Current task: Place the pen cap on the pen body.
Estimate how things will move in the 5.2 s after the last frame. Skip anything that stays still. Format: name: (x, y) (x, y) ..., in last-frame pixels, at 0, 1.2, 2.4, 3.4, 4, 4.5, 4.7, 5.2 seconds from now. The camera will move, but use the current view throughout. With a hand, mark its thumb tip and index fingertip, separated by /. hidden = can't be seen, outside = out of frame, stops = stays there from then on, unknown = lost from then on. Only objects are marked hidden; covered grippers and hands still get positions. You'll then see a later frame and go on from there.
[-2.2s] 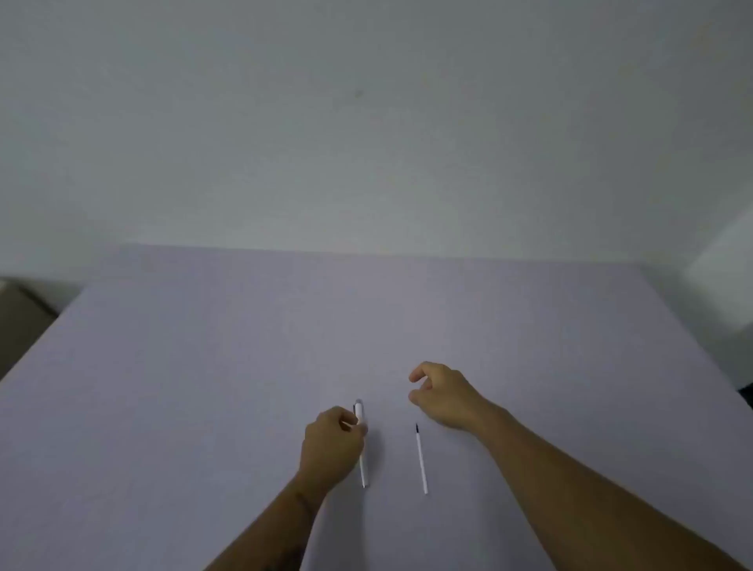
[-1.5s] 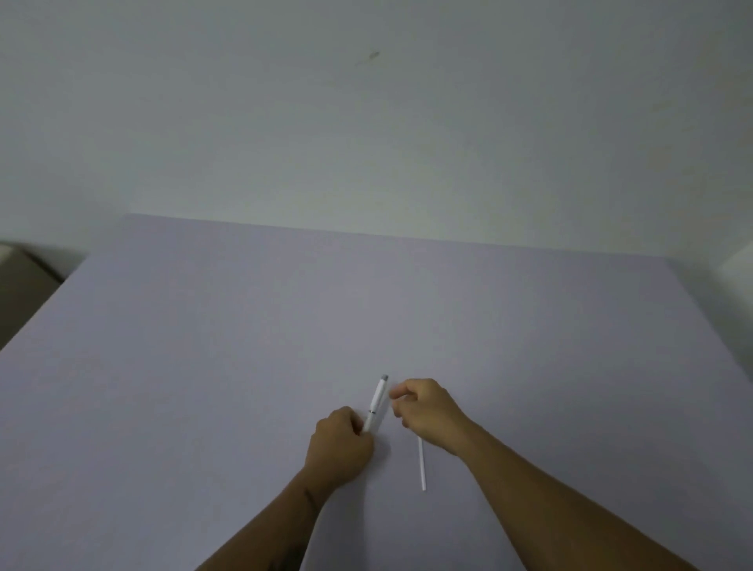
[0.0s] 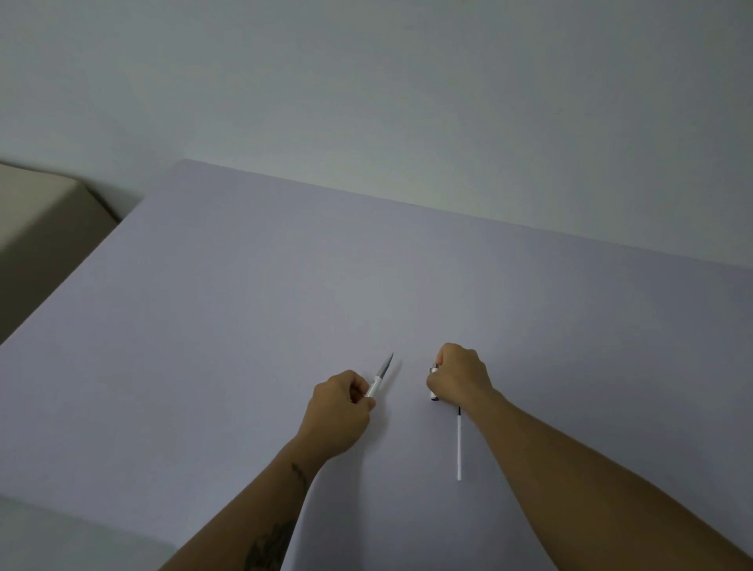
white pen barrel: (372, 391) (418, 416) (422, 418) (417, 410) stops
silver pen tip section: (386, 365) (442, 397) (456, 395) (450, 390) stops
left hand: (370, 397)/(369, 397) (406, 418)/(413, 425) (411, 417)/(420, 426) (407, 412)/(413, 418) (415, 417)/(415, 422) stops
right hand: (442, 377)/(442, 373) (446, 395)/(430, 390) (455, 396)/(440, 392) (449, 391)/(434, 386) (451, 390)/(433, 387) (450, 388)/(433, 385) (444, 389)/(431, 385) (443, 389)/(431, 390)

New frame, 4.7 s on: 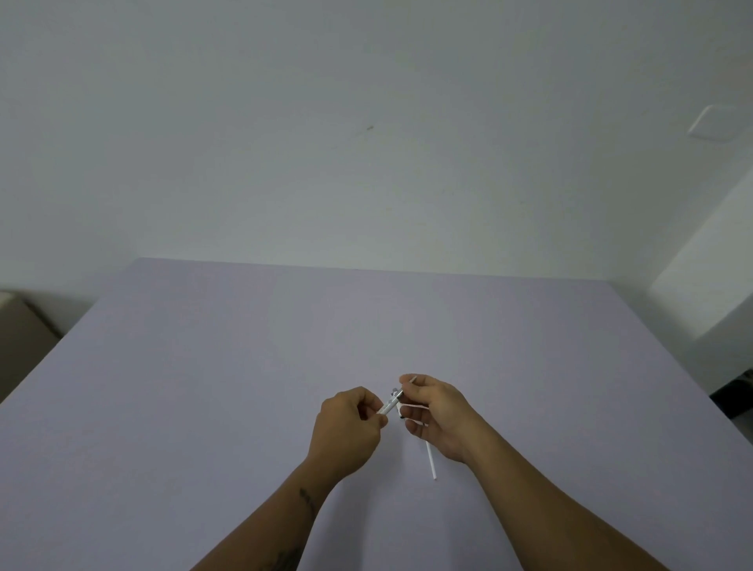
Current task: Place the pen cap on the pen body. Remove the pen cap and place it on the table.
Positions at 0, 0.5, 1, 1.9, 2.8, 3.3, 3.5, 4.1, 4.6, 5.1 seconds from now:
silver pen tip section: (407, 386) (407, 388) (405, 390) (411, 387) (411, 384) (407, 379) (416, 366) (414, 392) (410, 404) (412, 404)
clear refill with dark ink: hidden hidden hidden hidden hidden hidden (410, 363) (400, 351) (399, 356) (420, 360)
right hand: (404, 387)/(394, 389) (403, 387)/(394, 393) (412, 387)/(404, 385) (412, 390)/(401, 390) (414, 386)/(400, 385) (406, 381)/(396, 380) (412, 368)/(406, 369) (421, 396)/(425, 394) (417, 394)/(421, 390) (404, 391)/(401, 396)

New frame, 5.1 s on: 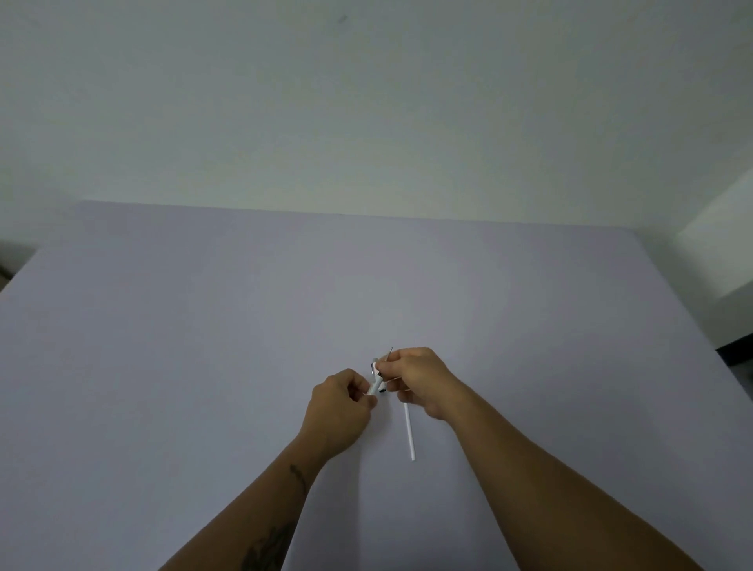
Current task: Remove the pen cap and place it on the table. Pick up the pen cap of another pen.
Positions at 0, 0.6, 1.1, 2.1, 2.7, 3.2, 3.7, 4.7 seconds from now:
white pen barrel: (373, 391) (375, 404) (367, 415) (360, 419) (364, 420) (363, 406) (351, 401) (345, 401)
silver pen tip section: (392, 378) (395, 377) (395, 377) (395, 377) (395, 377) (395, 377) (392, 372) (389, 343)
clear refill with dark ink: (385, 367) (440, 409) (429, 420) (420, 418) stops
white refill with black tip: (408, 426) (408, 426) (408, 426) (400, 415) (389, 376) (373, 374) (359, 373) (362, 372)
left hand: (371, 395)/(369, 395) (370, 410)/(372, 413) (357, 425)/(367, 420) (352, 430)/(355, 428) (360, 430)/(364, 429) (357, 417)/(362, 415) (346, 412)/(347, 410) (339, 413)/(340, 409)
right hand: (380, 370)/(377, 375) (440, 395)/(442, 393) (428, 396)/(428, 389) (402, 425)/(404, 422) (398, 372)/(397, 387) (409, 383)/(401, 386) (390, 372)/(405, 377) (392, 343)/(379, 350)

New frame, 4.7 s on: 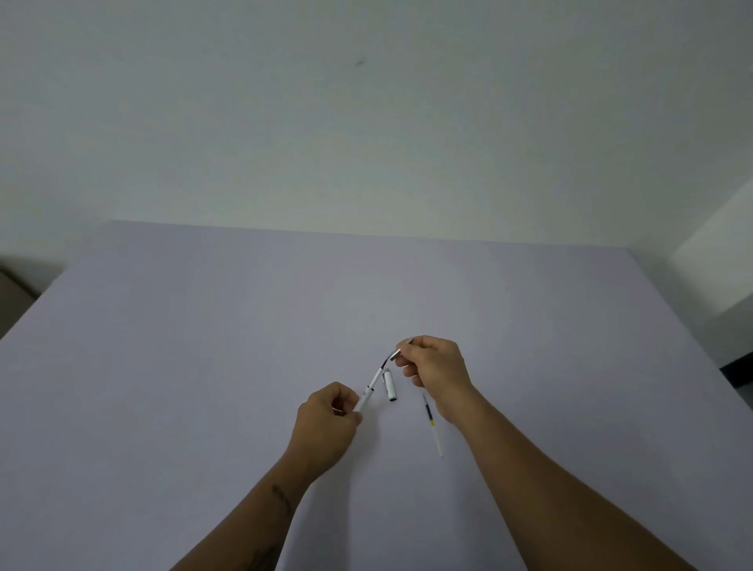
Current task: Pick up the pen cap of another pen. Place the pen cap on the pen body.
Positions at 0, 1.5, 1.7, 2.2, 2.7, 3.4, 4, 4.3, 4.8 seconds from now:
white pen barrel: (361, 404) (371, 400) (378, 398) (384, 401) (377, 408) (375, 410) (377, 408) stops
silver pen tip section: (402, 350) (398, 372) (407, 372) (407, 379) (404, 390) (403, 395) (405, 393) (410, 390) (402, 375)
left hand: (356, 415)/(357, 411) (361, 406)/(372, 404) (367, 401)/(379, 400) (371, 402)/(385, 403) (366, 413)/(375, 410) (363, 415)/(372, 411) (364, 413)/(372, 408) (365, 413)/(372, 408) (371, 414)/(383, 412)
right hand: (406, 348)/(394, 355) (400, 374)/(395, 382) (410, 376)/(403, 380) (407, 376)/(404, 386) (399, 374)/(409, 405) (402, 383)/(409, 408) (404, 376)/(418, 406) (407, 395)/(405, 399) (406, 387)/(395, 380)

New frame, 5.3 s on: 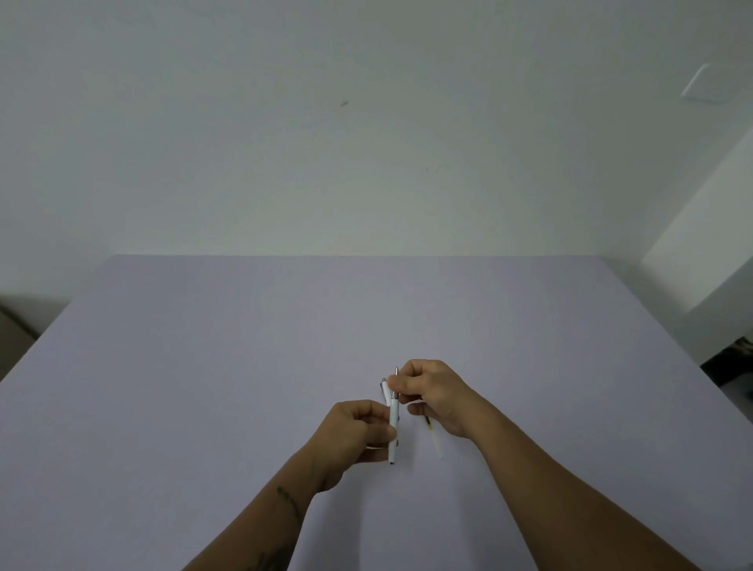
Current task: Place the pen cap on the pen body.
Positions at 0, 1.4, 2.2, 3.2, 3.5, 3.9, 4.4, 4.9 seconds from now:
white pen barrel: (393, 429) (385, 426) (382, 425) (386, 428) (383, 425) (379, 424) (374, 420) (359, 422)
silver pen tip section: (397, 383) (387, 380) (387, 380) (390, 383) (389, 380) (385, 380) (384, 383) (363, 392)
left hand: (392, 433)/(397, 423) (385, 428)/(387, 424) (385, 429)/(387, 424) (387, 430)/(391, 428) (384, 428)/(386, 426) (380, 426)/(381, 425) (375, 428)/(376, 426) (357, 432)/(360, 432)
right hand: (386, 382)/(397, 387) (385, 381)/(377, 386) (387, 377)/(375, 385) (386, 380)/(380, 389) (386, 375)/(376, 383) (381, 377)/(374, 387) (376, 383)/(379, 390) (410, 394)/(403, 391)

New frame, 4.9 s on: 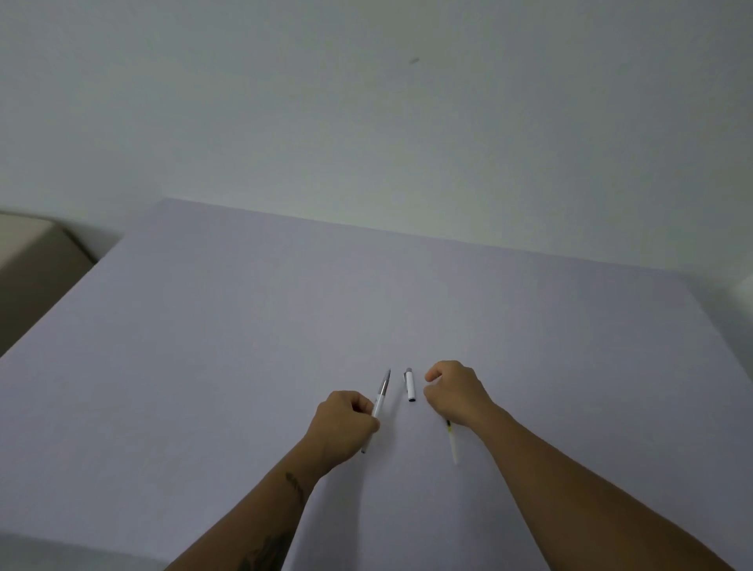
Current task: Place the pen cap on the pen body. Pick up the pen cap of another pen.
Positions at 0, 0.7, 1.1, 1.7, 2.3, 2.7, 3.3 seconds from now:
white pen barrel: (375, 413) (383, 404) (407, 397) (430, 385) (420, 378) (434, 416) (414, 453)
white pen cap with clip: (409, 385) (413, 371) (434, 333) (447, 345) (437, 340) (435, 363) (413, 406)
silver pen tip section: (385, 383) (388, 372) (416, 367) hidden hidden hidden hidden
left hand: (372, 423)/(375, 423) (381, 415)/(386, 413) (405, 406)/(408, 403) (423, 393)/(428, 393) (424, 386)/(418, 378) (373, 399)/(367, 367) (360, 426)/(354, 384)
right hand: (435, 393)/(427, 388) (410, 366)/(424, 377) (433, 334)/(431, 335) (444, 350)/(439, 352) (429, 358)/(425, 361) (433, 377)/(433, 365) (409, 416)/(418, 400)

